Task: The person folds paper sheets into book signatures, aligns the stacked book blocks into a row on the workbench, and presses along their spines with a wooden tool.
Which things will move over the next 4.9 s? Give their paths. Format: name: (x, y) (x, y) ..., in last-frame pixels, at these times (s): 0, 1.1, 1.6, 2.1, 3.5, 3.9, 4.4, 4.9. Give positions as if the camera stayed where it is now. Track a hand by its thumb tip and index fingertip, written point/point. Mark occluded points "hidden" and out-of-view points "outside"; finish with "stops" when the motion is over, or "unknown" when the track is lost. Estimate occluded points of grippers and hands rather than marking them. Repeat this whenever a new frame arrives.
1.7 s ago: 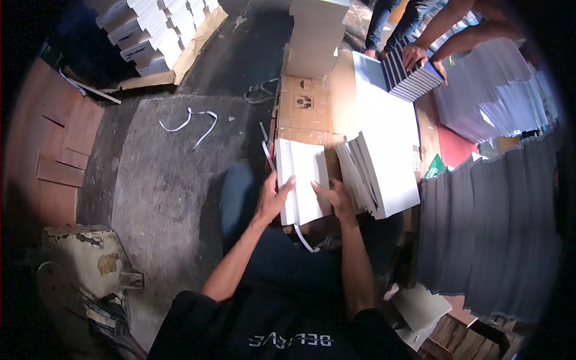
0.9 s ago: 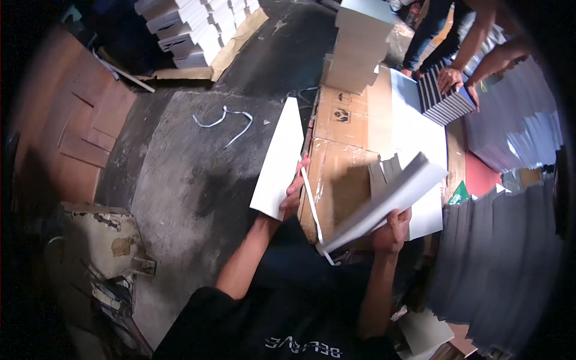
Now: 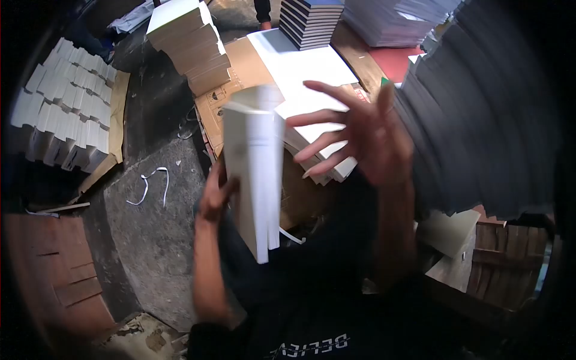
first stack of white book blocks: (252, 171) (327, 148) (323, 163) (444, 351) hidden hidden hidden hidden
left hand: (238, 168)/(238, 144) (294, 126)/(294, 125) (271, 162)/(257, 172) unknown
right hand: (380, 85)/(305, 90) (380, 134)/(359, 126) (363, 147)/(343, 150) (450, 90)/(394, 103) unknown

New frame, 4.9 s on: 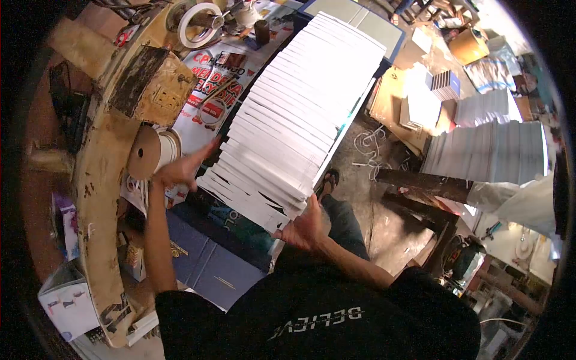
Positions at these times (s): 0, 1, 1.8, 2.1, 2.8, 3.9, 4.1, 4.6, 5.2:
second stack of white book blocks: (419, 112) (419, 112) (419, 112) (419, 112) (414, 108) (422, 103) (429, 75) (389, 23) (393, 24)
left hand: (200, 194)/(215, 141) (223, 208)/(220, 191) (317, 134)/(292, 138) (344, 121)/(326, 119) (336, 127)/(318, 126) (287, 172)/(253, 184) (244, 204)/(216, 220) (283, 188)/(240, 199) (272, 208)/(232, 213)
right hand: (312, 186)/(270, 191) (308, 192)/(292, 191) (398, 156)/(396, 165) (423, 120)/(421, 126) (418, 117)/(412, 116) (432, 123)/(426, 124) (447, 103)/(440, 102) (421, 34)/(403, 31) (411, 49)/(417, 25)

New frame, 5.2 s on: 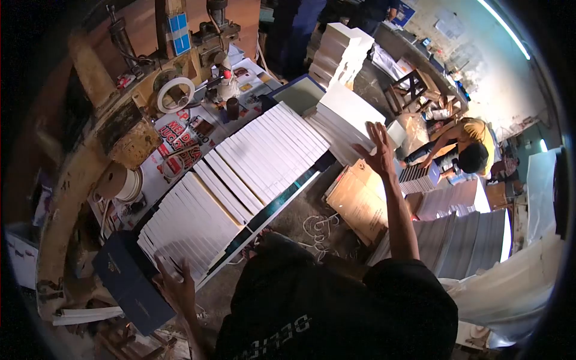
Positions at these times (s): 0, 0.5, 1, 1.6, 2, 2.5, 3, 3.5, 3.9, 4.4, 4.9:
second stack of white book blocks: (347, 121) (347, 121) (347, 122) (347, 121) (321, 174) (339, 127) (339, 127) (339, 127) (339, 127) (339, 127) (341, 115)
left hand: (185, 263)/(156, 256) (193, 249)/(158, 243) (188, 248)/(156, 245) (161, 259)/(161, 259) (123, 252)/(153, 245) (109, 223)/(122, 211) (155, 268)/(155, 254) (146, 265)/(137, 258) (146, 281)/(148, 281) (152, 285)/(148, 283) (156, 290)/(153, 283)
right hand: (355, 148)/(368, 124) (363, 156)/(368, 122) (360, 158)/(357, 120) (353, 143)/(364, 112) (292, 213)/(295, 183) (156, 296)/(144, 261) (158, 294)/(148, 270) (283, 176)/(308, 143) (337, 165)/(341, 124) (336, 150)/(345, 121) (358, 144)/(352, 123)

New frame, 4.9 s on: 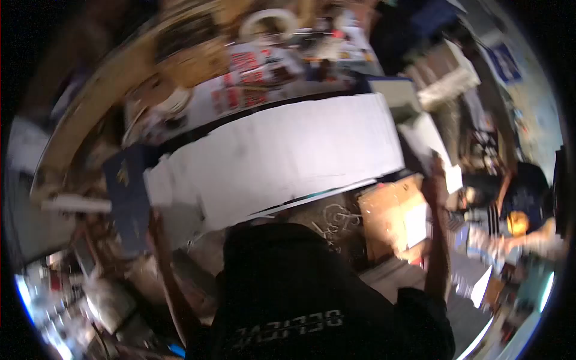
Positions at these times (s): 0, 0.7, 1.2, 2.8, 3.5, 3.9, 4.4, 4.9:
second stack of white book blocks: (425, 139) (263, 194) (140, 219) hidden hidden hidden hidden hidden
left hand: (156, 218)/(156, 208) (118, 210)/(151, 198) (141, 220)/(142, 212) (125, 214)/(141, 197) (150, 199)/(140, 193) (142, 184)/(137, 198) (126, 233)/(136, 219) (143, 220)/(143, 209)
right hand: (424, 177)/(431, 154) (305, 227)/(288, 203) (124, 230)/(124, 205) (420, 165)/(421, 161) (424, 175)/(425, 166) (399, 130)/(412, 129) (124, 214)/(114, 191) (133, 182)/(128, 151)

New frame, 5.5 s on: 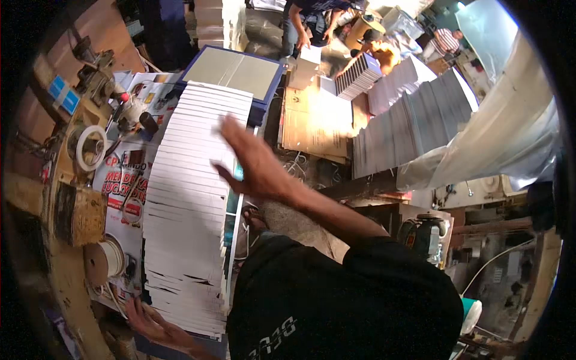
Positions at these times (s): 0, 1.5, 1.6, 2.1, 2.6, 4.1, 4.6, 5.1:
long row of white book blocks: (191, 207) (191, 207) (191, 207) (191, 207) (191, 207) (205, 144) (196, 122) (189, 142)
left hand: (144, 307)/(128, 301) (194, 69)/(190, 76) (194, 71)/(190, 77) (187, 78)/(180, 91) (190, 69)/(187, 71) (168, 83)/(184, 85) (182, 80)/(179, 69) (169, 104)/(175, 100)
right hand: (218, 165)/(219, 131) (268, 86)/(282, 85) (268, 85)/(282, 85) (266, 78)/(275, 83) (270, 80)/(279, 71) (254, 98)/(260, 94) (234, 86)/(256, 66) (238, 94)/(248, 80)

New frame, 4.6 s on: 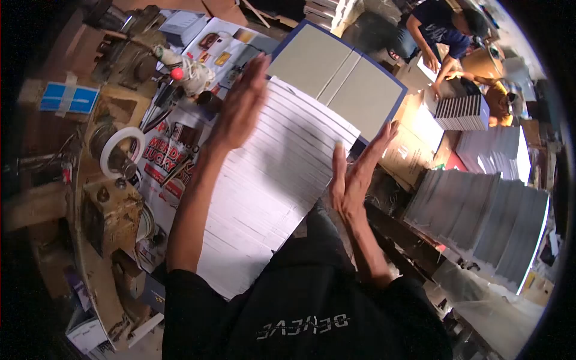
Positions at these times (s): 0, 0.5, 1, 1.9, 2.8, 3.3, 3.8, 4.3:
long row of white book blocks: (270, 180) (253, 199) (254, 200) (201, 277) (217, 260) (217, 252) (225, 245) (225, 245)
left hand: (265, 89)/(266, 60) (239, 116)/(250, 100) (230, 121)/(246, 119) (155, 315)/(152, 305) (237, 323)/(225, 311) (239, 320)/(222, 312) (237, 321)/(225, 332) (245, 314)/(230, 299)
right hand: (343, 147)/(387, 124) (343, 151)/(363, 125) (335, 182)/(331, 169) (185, 244)/(174, 237) (158, 270)/(160, 291) (157, 262)/(157, 284) (160, 250)/(153, 271) (161, 222)/(152, 243)

